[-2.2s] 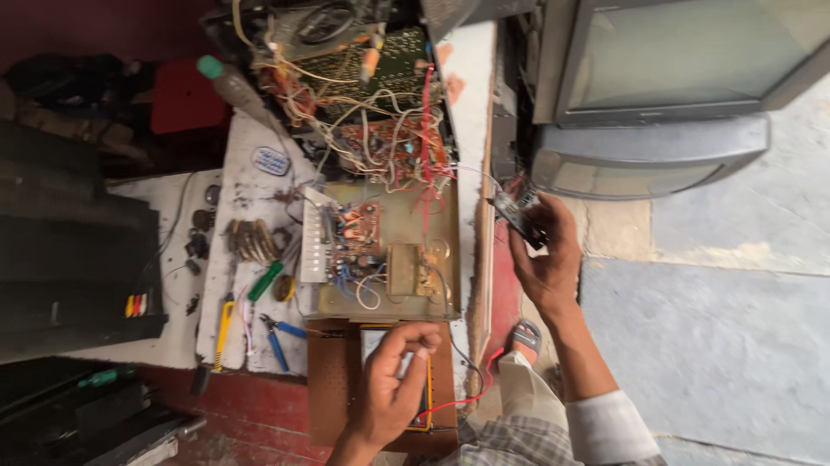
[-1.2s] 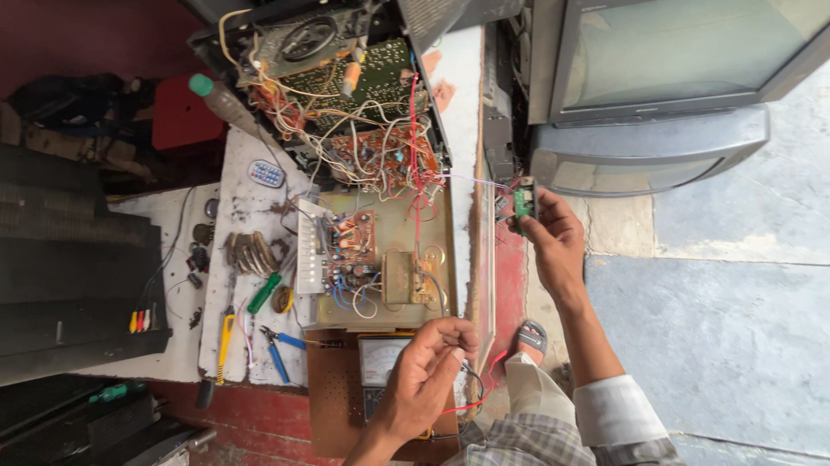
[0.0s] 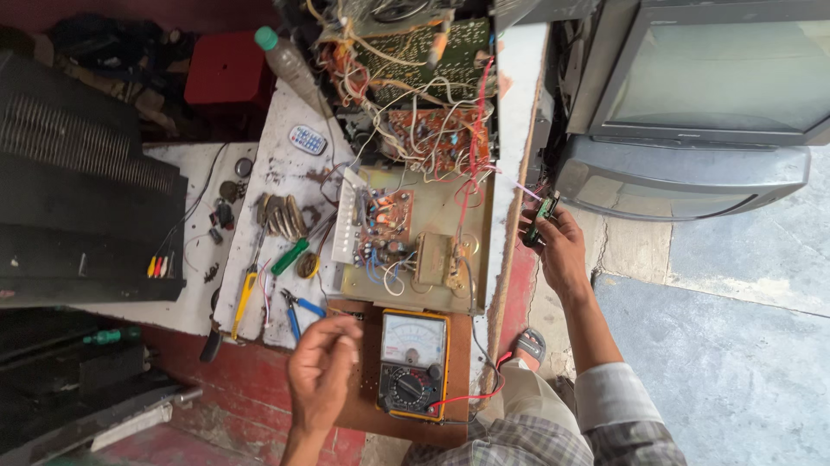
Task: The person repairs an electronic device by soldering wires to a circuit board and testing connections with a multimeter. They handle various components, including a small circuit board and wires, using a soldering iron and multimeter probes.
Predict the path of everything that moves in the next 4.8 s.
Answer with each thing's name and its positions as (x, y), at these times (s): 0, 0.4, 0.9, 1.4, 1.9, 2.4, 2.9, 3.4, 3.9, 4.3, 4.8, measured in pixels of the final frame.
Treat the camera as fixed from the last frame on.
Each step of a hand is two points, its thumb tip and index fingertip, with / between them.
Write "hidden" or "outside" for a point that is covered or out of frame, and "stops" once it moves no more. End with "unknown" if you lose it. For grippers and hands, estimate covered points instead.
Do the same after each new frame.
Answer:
black multimeter probe: hidden hidden hidden hidden hidden (646, 398) (591, 419) (615, 394) (601, 337) (465, 298) (404, 233)
left hand: (347, 342)/(349, 325) (311, 387)/(320, 375) (333, 447)/(342, 444) (374, 458)/(389, 445) (390, 454)/(395, 447) (398, 268)/(405, 257) (468, 176)/(461, 118) (466, 171)/(463, 123) (474, 170)/(471, 115) (463, 221)/(468, 226) (393, 235)/(412, 239)
right hand: (540, 219)/(536, 207) (542, 237)/(552, 223) (500, 417)/(501, 384) (465, 440)/(481, 417) (524, 463)/(532, 453) (595, 430)/(605, 426) (583, 432)/(600, 418) (639, 413)/(637, 382) (608, 359)/(596, 329) (477, 333)/(475, 306) (557, 371)/(545, 376)

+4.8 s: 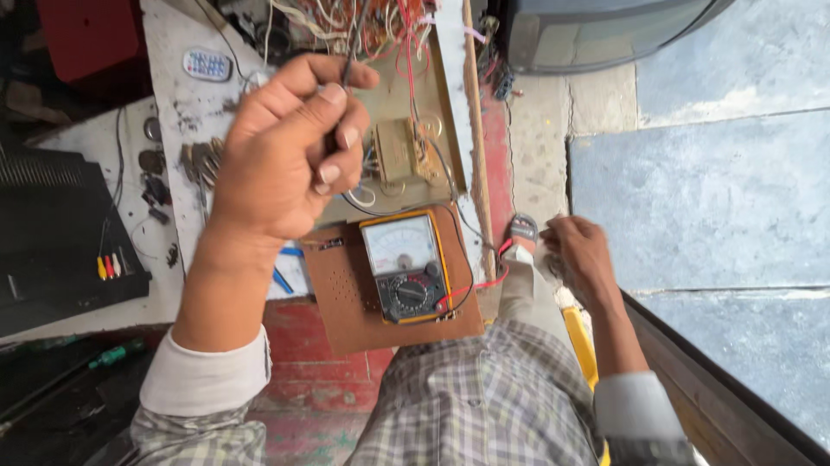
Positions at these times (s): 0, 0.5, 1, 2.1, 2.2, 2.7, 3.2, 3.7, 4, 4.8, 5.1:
black multimeter probe: (346, 80) (293, 120) (454, 4) (362, 41) (359, 42) (360, 34) (367, 19) (320, 36) (277, 55) stops
red multimeter probe: (506, 245) (562, 228) (606, 215) (521, 62) (508, 64) (475, 75) (482, 65) (508, 59) (502, 63) (440, 47) (432, 38)
left hand: (333, 88)/(359, 86) (282, 135)/(309, 126) (433, 11)/outside (373, 30)/(367, 24) (369, 28)/(365, 21) (368, 21)/(364, 22) (374, 5)/outside (325, 17)/(322, 5) (278, 42)/(269, 29) (284, 42)/(279, 25) (283, 39)/(278, 25)
right hand: (557, 218)/(546, 228) (493, 237)/(489, 236) (601, 201)/(599, 203) (519, 79)/(512, 66) (507, 81)/(502, 71) (483, 88)/(478, 81) (492, 82)/(493, 77) (516, 76)/(513, 68) (510, 79)/(509, 74) (443, 60)/(433, 56) (435, 48)/(427, 43)

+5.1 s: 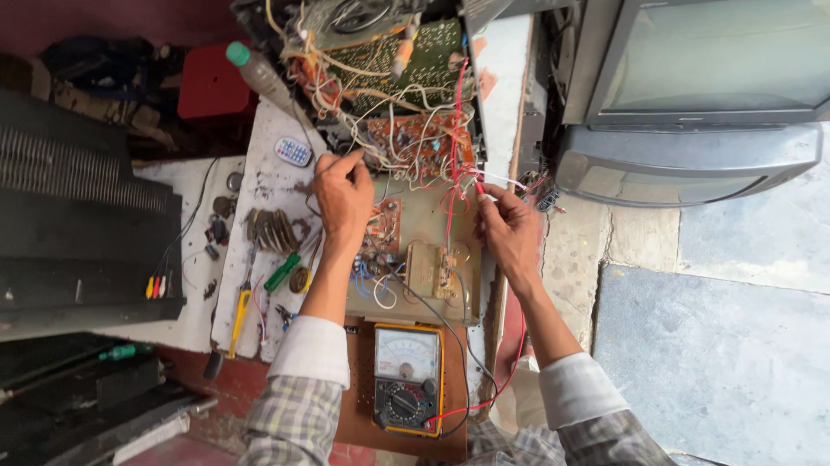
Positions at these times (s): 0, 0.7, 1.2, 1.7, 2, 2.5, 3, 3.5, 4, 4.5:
black multimeter probe: (351, 170) (353, 166) (350, 166) (350, 168) (351, 167) (349, 168) (353, 167) (354, 149) (351, 149) (356, 155)
red multimeter probe: (480, 190) (458, 196) (450, 198) (450, 199) (449, 201) (448, 196) (445, 198) (414, 207) (407, 208) (419, 206)
right hand: (482, 196)/(476, 188) (479, 192)/(472, 183) (476, 191)/(471, 181) (476, 191)/(470, 183) (477, 193)/(472, 184) (476, 190)/(472, 180) (478, 190)/(474, 180) (475, 176)/(470, 165) (473, 175)/(468, 165) (477, 180)/(467, 183)

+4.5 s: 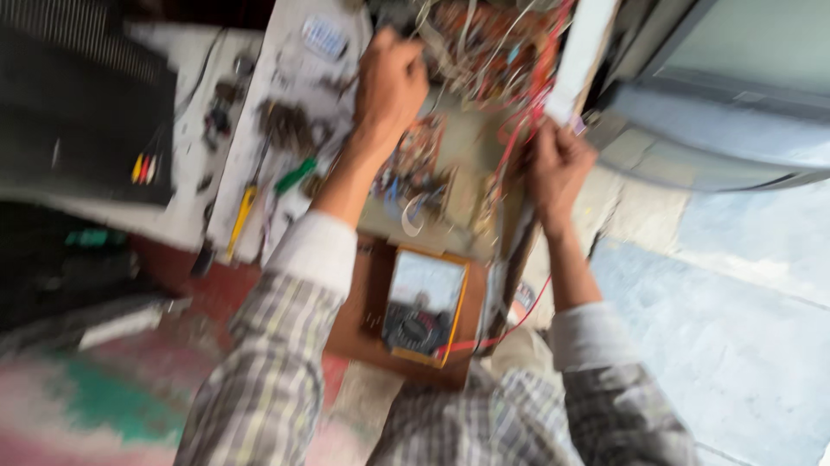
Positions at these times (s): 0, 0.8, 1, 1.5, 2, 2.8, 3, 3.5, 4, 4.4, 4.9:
small green circuit board with black faceplate: (599, 136) (599, 136) (611, 134) (619, 139) (630, 139) (636, 144) (636, 145) (647, 149) (685, 148) stops
red multimeter probe: (539, 116) (509, 294) (505, 322) stops
left hand: (415, 57)/(420, 48) (408, 74)/(402, 47) (412, 72)/(403, 48) (418, 77)/(409, 50) (423, 77)/(411, 48) (427, 81)/(409, 57) stops
right hand: (544, 119)/(529, 121) (582, 178)/(597, 158) (576, 162)/(595, 136) (576, 155)/(584, 141) (589, 154)/(595, 138) (591, 160)/(597, 145) (591, 161)/(598, 145) (598, 158)/(605, 142) (610, 158)/(622, 142) stops

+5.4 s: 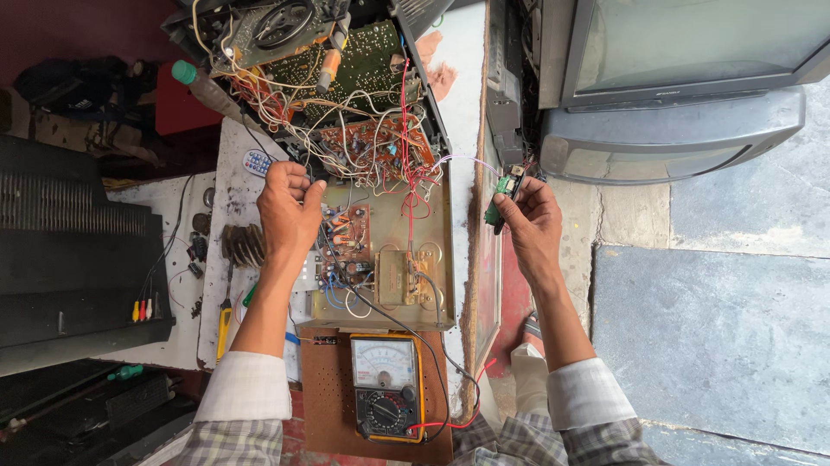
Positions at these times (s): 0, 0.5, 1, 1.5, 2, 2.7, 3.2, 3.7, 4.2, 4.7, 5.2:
black multimeter probe: (311, 175) (309, 174) (311, 172) (304, 176) (301, 182) (298, 186) (298, 186) (299, 186) (299, 186) (302, 185) (304, 182)
left hand: (322, 184)/(301, 172) (321, 182)/(299, 170) (321, 180)/(301, 167) (316, 181)/(297, 168) (311, 186)/(297, 176) stops
right hand: (500, 196)/(511, 186) (481, 206)/(510, 176) (483, 211)/(527, 171) (503, 204)/(509, 186) (498, 194)/(494, 189) (446, 159)/(447, 157) (438, 163)/(440, 159) (436, 170)/(443, 162) (436, 160)/(443, 155) (440, 178)/(441, 162) (439, 180)/(441, 164)

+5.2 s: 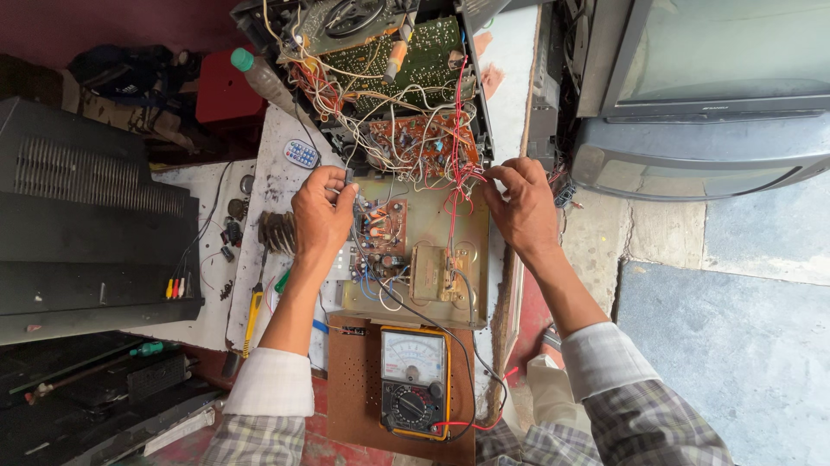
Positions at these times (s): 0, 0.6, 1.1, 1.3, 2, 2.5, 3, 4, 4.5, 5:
small green circuit board with black faceplate: hidden (533, 202) (533, 197) (536, 196) (554, 214) (559, 224) (554, 225) (549, 229) stops
right hand: (483, 187)/(487, 172) (555, 209)/(549, 198) (530, 206)/(531, 191) (532, 205)/(532, 193) (546, 223)/(561, 211) (572, 223)/(558, 219) (563, 234)/(550, 218) (581, 219)/(543, 226) (573, 222)/(538, 216) (575, 221)/(553, 230)

